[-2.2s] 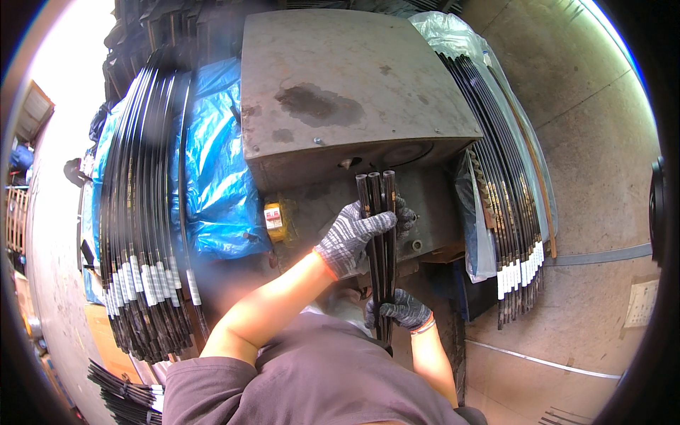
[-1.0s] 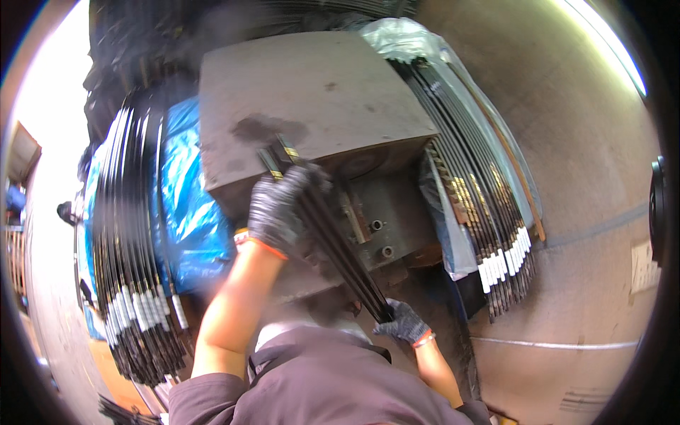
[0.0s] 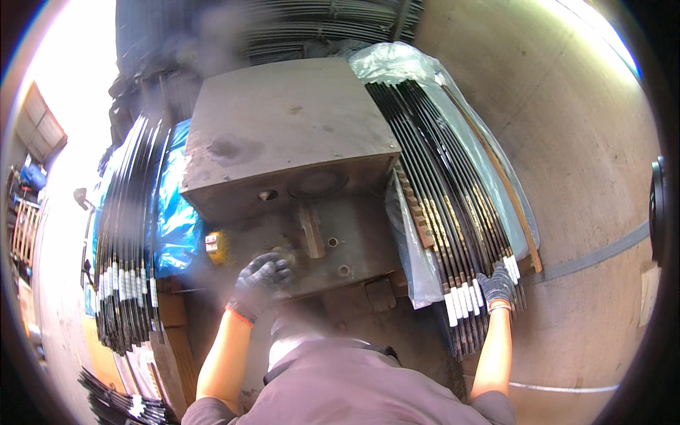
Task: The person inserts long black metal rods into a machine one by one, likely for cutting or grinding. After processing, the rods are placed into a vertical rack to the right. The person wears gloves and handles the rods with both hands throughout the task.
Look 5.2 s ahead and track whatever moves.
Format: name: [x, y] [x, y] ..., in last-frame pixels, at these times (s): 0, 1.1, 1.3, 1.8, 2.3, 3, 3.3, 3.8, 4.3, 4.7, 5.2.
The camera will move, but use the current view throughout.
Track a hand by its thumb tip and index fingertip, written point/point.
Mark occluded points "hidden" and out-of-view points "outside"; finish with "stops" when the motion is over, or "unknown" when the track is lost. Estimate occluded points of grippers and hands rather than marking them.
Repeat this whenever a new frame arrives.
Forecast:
bundle of long black metal rods: hidden [149, 205] [158, 204] [165, 179] [348, 247] [493, 215] [315, 279] [299, 306] [328, 294] [328, 288] [327, 285]
left hand: [270, 265]/[277, 257] [149, 244]/[145, 241] [160, 253]/[154, 250] [176, 264]/[169, 257] [282, 289]/[279, 269] [338, 285]/[352, 244] [268, 195]/[287, 189] [292, 226]/[294, 228] [327, 233]/[324, 235] [324, 228]/[319, 237] [323, 229]/[318, 239]
right hand: [482, 278]/[502, 265] [462, 297]/[481, 281] [459, 299]/[477, 283] [433, 259]/[441, 237] [490, 157]/[464, 139] [464, 255]/[466, 234] [339, 347]/[349, 342] [341, 343]/[342, 345] [338, 321]/[336, 328] [334, 284]/[328, 293] [332, 282]/[328, 290]

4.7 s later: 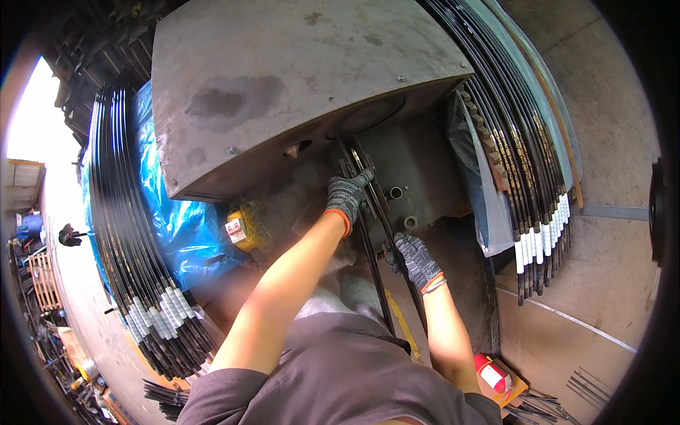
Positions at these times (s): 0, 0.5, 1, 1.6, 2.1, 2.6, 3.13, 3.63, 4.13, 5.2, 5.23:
bundle of long black metal rods: [391, 244] [391, 241] [393, 248] [394, 247] [394, 245] [395, 244] [396, 248] [397, 250] [397, 249] [385, 260] [386, 260]
left hand: [373, 169]/[366, 180] [372, 170]/[364, 181] [373, 167]/[360, 179] [375, 168]/[357, 178] [372, 166]/[364, 178] [371, 166]/[367, 178] [367, 163]/[362, 177] [372, 163]/[367, 178] [370, 162]/[369, 178] [340, 153]/[347, 167] [340, 152]/[348, 166]
right hand: [396, 238]/[390, 248] [396, 237]/[392, 246] [395, 237]/[393, 242] [394, 231]/[392, 233] [395, 228]/[390, 233] [396, 233]/[390, 227] [396, 228]/[391, 219] [400, 233]/[388, 225] [393, 226]/[386, 223] [392, 262]/[390, 262] [395, 258]/[393, 258]

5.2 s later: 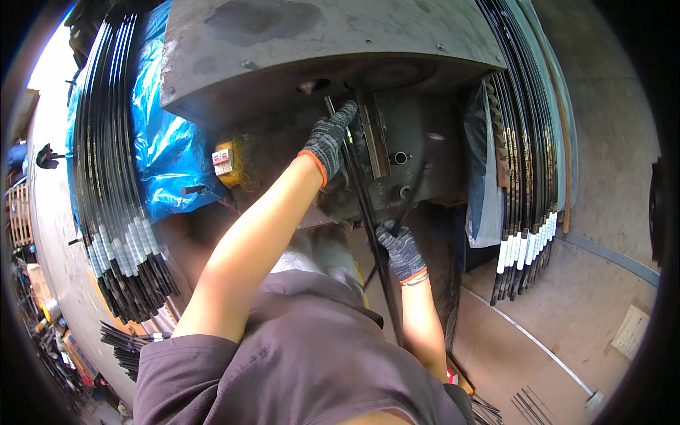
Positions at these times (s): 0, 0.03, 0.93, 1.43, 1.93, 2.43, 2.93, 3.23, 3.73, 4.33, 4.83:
bundle of long black metal rods: [373, 225] [373, 226] [384, 214] [387, 213] [388, 211] [388, 212] [387, 210] [387, 210] [387, 210] [392, 214] [389, 217]
left hand: [352, 105]/[356, 121] [352, 104]/[356, 120] [384, 132]/[371, 142] [384, 130]/[374, 139] [383, 129]/[377, 139] [382, 128]/[378, 137] [381, 128]/[378, 138] [382, 127]/[378, 138] [381, 127]/[378, 138] [368, 118]/[369, 133] [389, 110]/[354, 103]
right hand: [378, 229]/[375, 230] [382, 226]/[379, 226] [384, 200]/[383, 201] [383, 199]/[385, 200] [384, 193]/[384, 192] [384, 192]/[382, 190] [387, 186]/[383, 187] [385, 187]/[383, 187] [383, 190]/[382, 186] [392, 209]/[390, 205] [383, 231]/[383, 231]

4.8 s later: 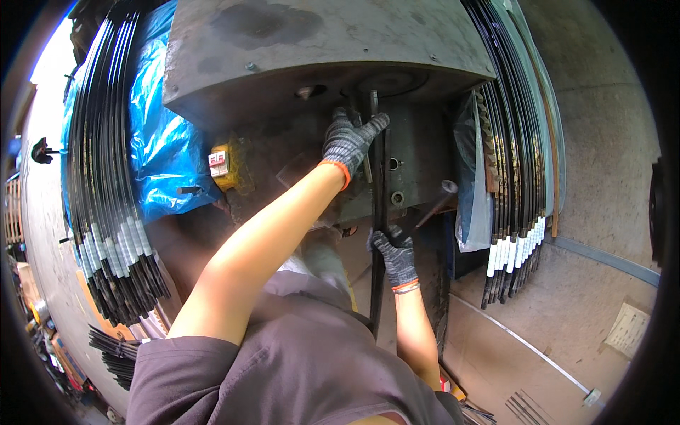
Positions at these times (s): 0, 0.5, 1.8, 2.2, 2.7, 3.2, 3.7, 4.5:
bundle of long black metal rods: [380, 221] [390, 218] [416, 244] [418, 246] [387, 228] [386, 225] stops
left hand: [382, 117]/[347, 110] [373, 140]/[357, 146] stops
right hand: [375, 235]/[374, 235] [383, 223]/[390, 231] [454, 275]/[444, 277] [457, 270]/[457, 270] [384, 216]/[383, 218] [376, 214]/[377, 216] [374, 211]/[376, 212] [373, 205]/[377, 203]

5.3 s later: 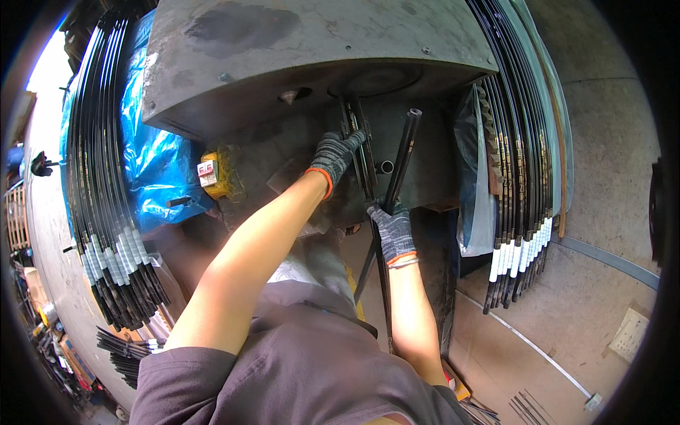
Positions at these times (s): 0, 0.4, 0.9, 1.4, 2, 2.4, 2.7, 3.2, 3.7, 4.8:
bundle of long black metal rods: [381, 223] [382, 222] [383, 220] [383, 220] [382, 221] [383, 223] [369, 245] [356, 237] [355, 234] [362, 229]
left hand: [365, 133]/[357, 143] [364, 136]/[354, 144] [365, 136]/[355, 148] [367, 135]/[354, 149] [363, 136]/[355, 147] [360, 129]/[347, 133] [351, 153]/[357, 146] [361, 188]/[371, 167] [366, 189]/[370, 173] [350, 130]/[345, 146]
right hand: [370, 205]/[373, 202] [373, 204]/[375, 202] [372, 207]/[375, 205] [372, 206]/[373, 207] [368, 206]/[373, 200] [369, 211]/[374, 204] [361, 250]/[360, 248] [354, 259]/[345, 257] [354, 262]/[341, 259] [374, 219]/[372, 225]

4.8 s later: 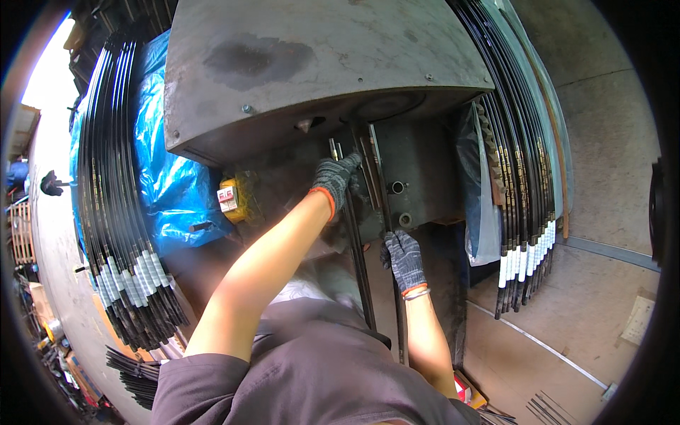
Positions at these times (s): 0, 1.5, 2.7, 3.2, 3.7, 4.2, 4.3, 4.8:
left hand: [360, 153]/[356, 169] [376, 157]/[361, 174] stops
right hand: [386, 236]/[384, 242] [381, 226]/[386, 225] [389, 223]/[386, 220] [384, 222]/[382, 225] [380, 222]/[378, 224] [383, 216]/[382, 217] [382, 215]/[380, 218] [383, 217]/[376, 225]

